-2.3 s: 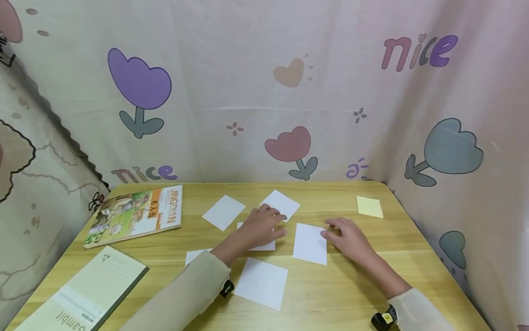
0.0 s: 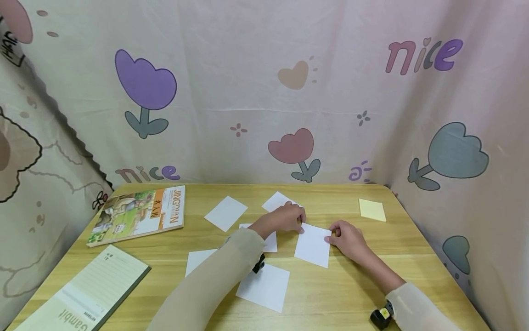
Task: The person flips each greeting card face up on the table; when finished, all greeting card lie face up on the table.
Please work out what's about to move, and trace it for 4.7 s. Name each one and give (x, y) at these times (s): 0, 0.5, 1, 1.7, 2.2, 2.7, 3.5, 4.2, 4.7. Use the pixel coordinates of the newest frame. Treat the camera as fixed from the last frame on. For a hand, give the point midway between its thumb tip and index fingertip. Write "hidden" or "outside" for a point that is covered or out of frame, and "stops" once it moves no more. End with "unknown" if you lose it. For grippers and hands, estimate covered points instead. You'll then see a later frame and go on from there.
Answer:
sunflower greeting card: (313, 246) (312, 244) (312, 238) (300, 233) (290, 237) (291, 227) (308, 204) (305, 207) (300, 213)
left hand: (300, 231) (299, 228) (299, 220) (284, 211) (278, 214) (281, 213) (291, 219) (285, 218) (277, 208)
right hand: (325, 236) (324, 234) (323, 227) (312, 217) (304, 222) (306, 223) (323, 204) (319, 202) (318, 202)

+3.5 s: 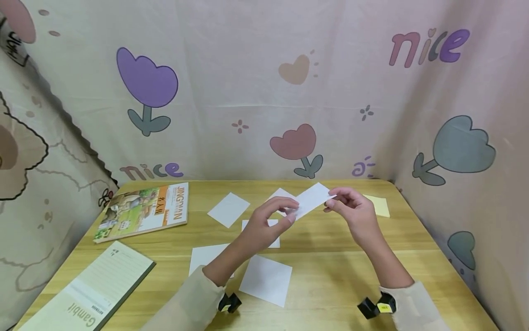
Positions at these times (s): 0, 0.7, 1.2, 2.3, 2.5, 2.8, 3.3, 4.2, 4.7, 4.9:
sunflower greeting card: (309, 200) (306, 203) (302, 210) (301, 245) (306, 241) (307, 224) (297, 216) (300, 226) (312, 227) (321, 228)
left hand: (292, 215) (286, 214) (278, 205) (290, 217) (290, 217) (286, 214) (280, 207) (283, 213) (294, 214) (304, 216)
right hand: (325, 200) (321, 198) (320, 198) (296, 226) (298, 219) (313, 204) (313, 203) (309, 209) (320, 211) (330, 213)

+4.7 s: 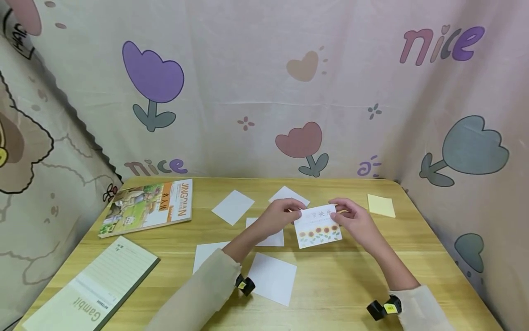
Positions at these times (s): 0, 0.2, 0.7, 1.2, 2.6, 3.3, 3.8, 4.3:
sunflower greeting card: (317, 226) (329, 229) (339, 226) (342, 224) stops
red calligraphy greeting card: (288, 195) (288, 195) (288, 195) (288, 195) (288, 195) (288, 195) (294, 205) (294, 203)
left hand: (300, 213) (310, 215) (321, 215) (319, 209) (302, 201) (276, 189) stops
right hand: (326, 210) (335, 212) (347, 213) (349, 209) (341, 204) (303, 201) stops

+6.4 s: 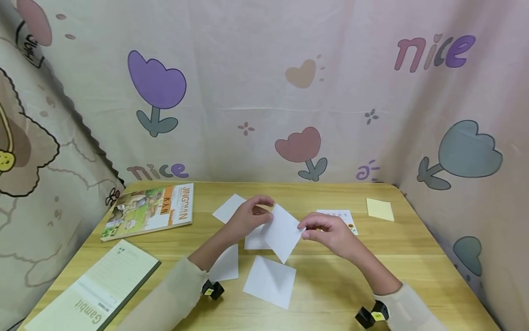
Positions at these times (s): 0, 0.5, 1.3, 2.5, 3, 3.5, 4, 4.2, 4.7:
red calligraphy greeting card: (282, 233) (295, 216) (295, 227) (295, 226) (294, 241) (303, 234) (327, 243) (335, 249) (348, 256)
left hand: (268, 211) (286, 229) (285, 231) (273, 217) (278, 226) (278, 224) (302, 230) (313, 235) (323, 242)
right hand: (297, 234) (305, 219) (301, 218) (307, 214) (297, 219) (310, 216) (336, 225) (345, 232) (356, 242)

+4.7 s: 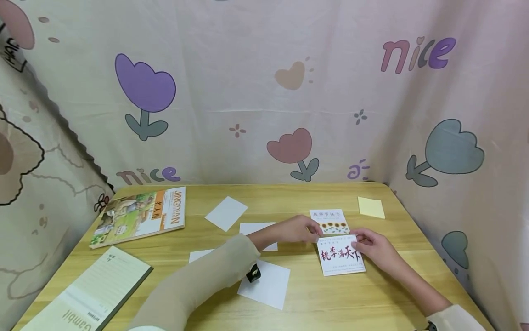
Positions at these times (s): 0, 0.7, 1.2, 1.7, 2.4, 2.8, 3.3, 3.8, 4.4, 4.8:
left hand: (316, 241) (319, 244) (318, 244) (319, 243) (292, 229) (260, 224) (240, 226) stops
right hand: (348, 241) (350, 243) (349, 244) (348, 242) (318, 232) (285, 231) (266, 227) stops

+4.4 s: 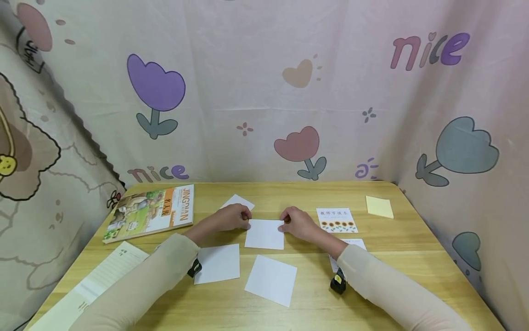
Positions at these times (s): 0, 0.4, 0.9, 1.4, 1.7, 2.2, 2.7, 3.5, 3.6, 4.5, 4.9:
pink carnation greeting card: (264, 234) (263, 235) (265, 229) (270, 222) (274, 226) (272, 230) (274, 236) (277, 232) (278, 230) (282, 232) (284, 238)
left hand: (244, 226) (244, 225) (244, 218) (247, 209) (250, 213) (250, 213) (255, 219) (266, 229) (271, 233) (275, 235) (266, 226)
right hand: (274, 227) (275, 228) (273, 221) (281, 214) (286, 216) (287, 221) (287, 226) (290, 225) (290, 223) (287, 220) (287, 219)

